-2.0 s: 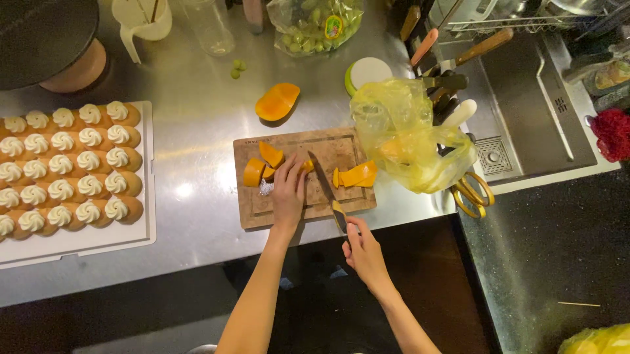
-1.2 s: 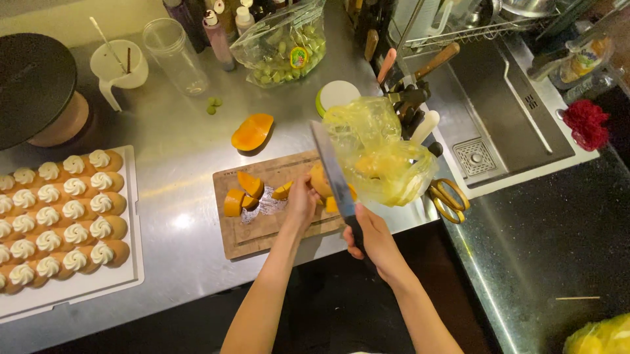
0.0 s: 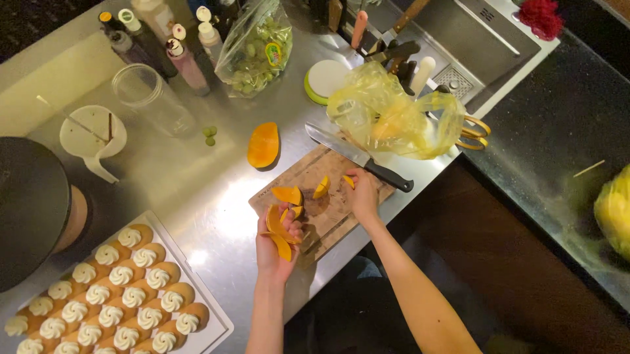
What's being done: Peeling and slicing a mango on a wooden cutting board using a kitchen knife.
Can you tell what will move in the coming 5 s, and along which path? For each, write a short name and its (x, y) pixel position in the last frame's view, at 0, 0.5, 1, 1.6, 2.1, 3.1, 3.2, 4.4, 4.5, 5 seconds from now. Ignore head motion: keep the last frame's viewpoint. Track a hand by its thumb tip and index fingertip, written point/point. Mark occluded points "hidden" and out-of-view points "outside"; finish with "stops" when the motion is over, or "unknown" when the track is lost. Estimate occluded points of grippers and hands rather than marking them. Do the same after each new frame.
black-handled kitchen knife: (358, 157) (358, 157) (358, 157) (358, 157) (358, 157) (361, 145) (360, 145) (322, 201) (323, 201) (313, 192)
mango half: (263, 146) (263, 146) (263, 146) (263, 146) (263, 146) (264, 134) (265, 135) (295, 200) stops
bunch of mango peels: (280, 232) (422, 251) outside hidden hidden hidden hidden hidden hidden hidden
left hand: (266, 210)/(284, 206) (400, 220)/(419, 224) outside (478, 279)/(477, 274) (279, 230)/(268, 220) (286, 142)/(257, 126) (283, 147)/(250, 122) (301, 218)/(281, 189) stops
right hand: (347, 182)/(350, 173) (449, 258)/(463, 237) outside outside (425, 237)/(419, 228) (382, 175)/(382, 175) (381, 177)/(381, 184) (346, 219)/(358, 222) (346, 219)/(357, 220) (331, 210)/(340, 207)

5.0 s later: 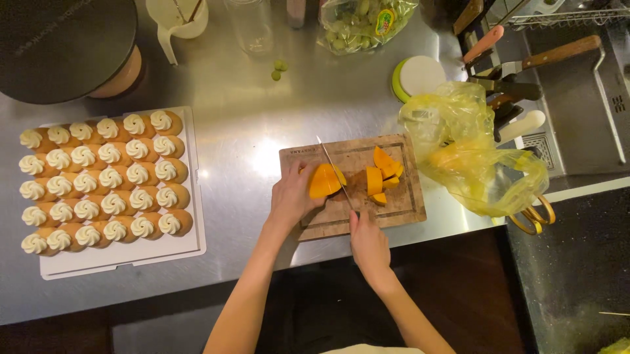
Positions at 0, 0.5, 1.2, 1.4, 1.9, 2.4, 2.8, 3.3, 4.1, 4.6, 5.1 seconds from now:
black-handled kitchen knife: (344, 185) (342, 207) (351, 210) (347, 206) (341, 204) (341, 206) (338, 207) (339, 211) (341, 215) (330, 195) (348, 231)
mango half: (326, 181) (323, 184) (324, 184) (324, 184) (324, 183) (319, 182) (319, 187) (318, 187) (317, 186) (317, 186) (306, 183)
left hand: (321, 200)/(317, 163) (323, 202)/(311, 167) (322, 203)/(314, 167) (322, 202)/(315, 167) (321, 202)/(314, 165) (320, 201)/(311, 166) (320, 203)/(307, 171) (323, 205)/(311, 171) (320, 205)/(311, 172) (319, 204)/(311, 171) (319, 197)/(303, 166)
right hand: (351, 212)/(360, 213) (355, 237)/(365, 243) (361, 239)/(371, 244) (362, 238)/(371, 247) (354, 233)/(364, 234) (352, 230)/(364, 236) (354, 238)/(361, 236) (352, 240)/(363, 246) (355, 245)/(366, 255) (341, 222)/(352, 231) (362, 262)/(374, 259)

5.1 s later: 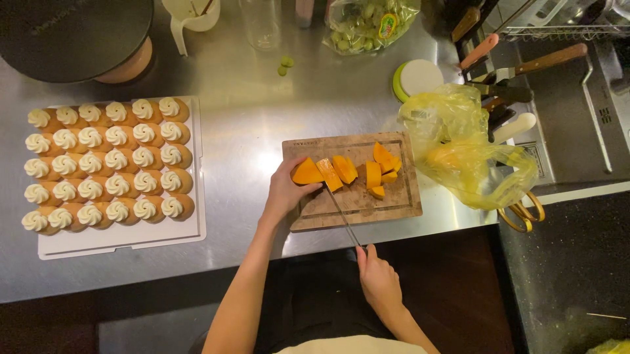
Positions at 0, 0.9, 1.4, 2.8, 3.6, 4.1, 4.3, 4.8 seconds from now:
black-handled kitchen knife: (345, 222) (322, 208) (309, 183) (343, 181) (295, 206) (299, 199) (296, 202) (295, 197)
thick mango slice: hidden hidden hidden (303, 166) (305, 180) (312, 182) (313, 184) (309, 192)
left hand: (319, 186)/(305, 156) (308, 193)/(300, 168) (307, 193)/(299, 169) (313, 175)/(303, 159) (285, 160)/(293, 164) (293, 156)/(306, 166) (292, 156)/(308, 172) (253, 161)/(309, 184)
right hand: (359, 251)/(370, 250) (333, 233)/(345, 239) (322, 209)/(333, 217) (354, 200)/(346, 190) (330, 223)/(321, 191) (340, 221)/(335, 187) stops

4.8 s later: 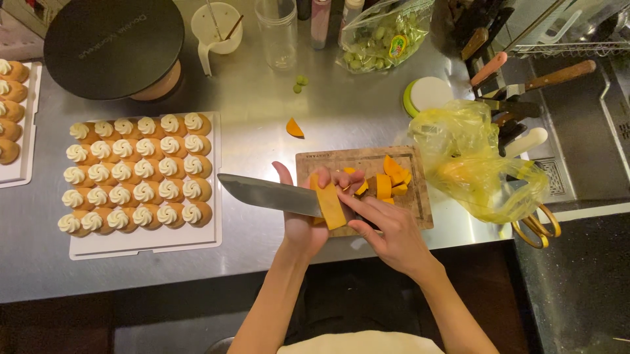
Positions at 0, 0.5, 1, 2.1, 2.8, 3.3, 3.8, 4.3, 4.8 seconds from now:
black-handled kitchen knife: (307, 202) (305, 190) (316, 191) (345, 226) (342, 231) (342, 233) (422, 207) (332, 231) (360, 205)
thick mango slice: (320, 197) (321, 218) hidden (319, 189) (317, 192) (320, 192) (321, 191) (323, 190) (357, 168)
thick mango slice: (340, 185) (340, 185) (340, 185) (340, 185) (340, 185) (340, 185) (342, 185) (258, 157) (297, 192)
mango peel strip: (331, 206) (335, 211) (338, 213) (349, 238) (348, 245) (347, 245) (410, 211) stops
left hand: (269, 167)/(320, 189) (293, 171)/(325, 198) (315, 207)/(326, 188) (317, 202)/(314, 190) (311, 205)/(308, 194) (312, 205)/(310, 195) (349, 202)/(332, 166) (280, 166)/(250, 149) (276, 173)/(287, 177)
right hand: (350, 226)/(343, 192) (350, 217)/(342, 186) (352, 222)/(347, 197) (365, 244)/(362, 239) (364, 251)/(360, 246) (361, 253)/(358, 249) (434, 210)/(413, 222) (357, 247)/(350, 252) (377, 226)/(365, 240)

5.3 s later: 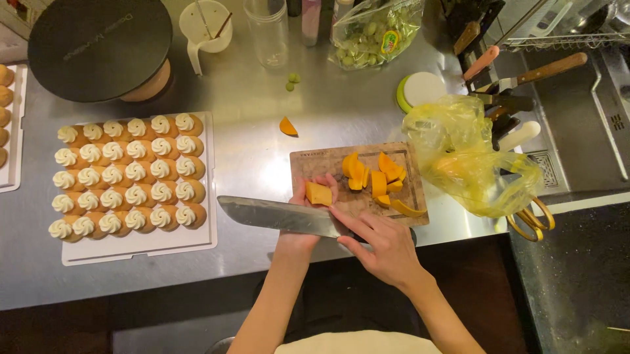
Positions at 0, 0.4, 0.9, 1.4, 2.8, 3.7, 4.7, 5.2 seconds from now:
black-handled kitchen knife: (310, 220) (311, 221) (315, 221) (315, 214) (316, 213) (307, 215) (314, 195) (350, 170)
thick mango slice: (318, 194) (319, 195) (321, 194) (322, 192) (328, 196) (322, 208) (328, 228) (327, 191)
mango peel strip: hidden hidden hidden hidden (338, 209) (332, 217) (343, 218) (363, 206)
left hand: (294, 177)/(308, 181) (295, 181)/(305, 184) (295, 178)/(306, 183) (305, 171)/(319, 180) (310, 168)/(322, 181) (262, 170)/(317, 199) (289, 177)/(347, 187) (340, 199)/(329, 180)
right hand: (340, 241)/(335, 208) (342, 240)/(333, 209) (349, 240)/(336, 208) (354, 235)/(347, 198) (364, 236)/(356, 200) (356, 237)/(348, 200) (363, 229)/(358, 194) (379, 214)/(372, 195)

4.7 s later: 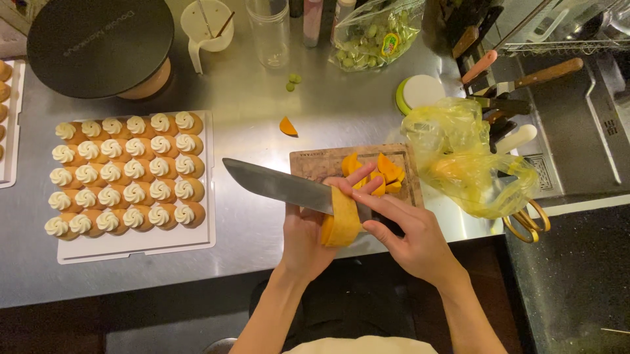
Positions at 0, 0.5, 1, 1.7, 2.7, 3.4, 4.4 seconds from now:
black-handled kitchen knife: (315, 196) (350, 171) (356, 210) (353, 214) (348, 216) (393, 209) (407, 204)
thick mango slice: (330, 228) (327, 192) (321, 177) (326, 173) (326, 173) (349, 166) hidden
rounded mango slice: (357, 174) (357, 174) (357, 174) (357, 174) (357, 174) (357, 174) (320, 183)
mango peel strip: (344, 218) (362, 207) (361, 226) (359, 228) (352, 231) (396, 218) hidden
left hand: (291, 177)/(349, 187) (340, 200)/(329, 181) (324, 188)/(316, 172) (319, 187)/(322, 172) (314, 188)/(315, 177) (353, 192)/(340, 159) (305, 166)/(314, 160)
right hand: (364, 230)/(359, 194) (379, 215)/(372, 197) (376, 233)/(369, 226) (373, 235)/(365, 227) (365, 237)/(357, 232) (408, 228)/(393, 226) (407, 211)/(381, 223)

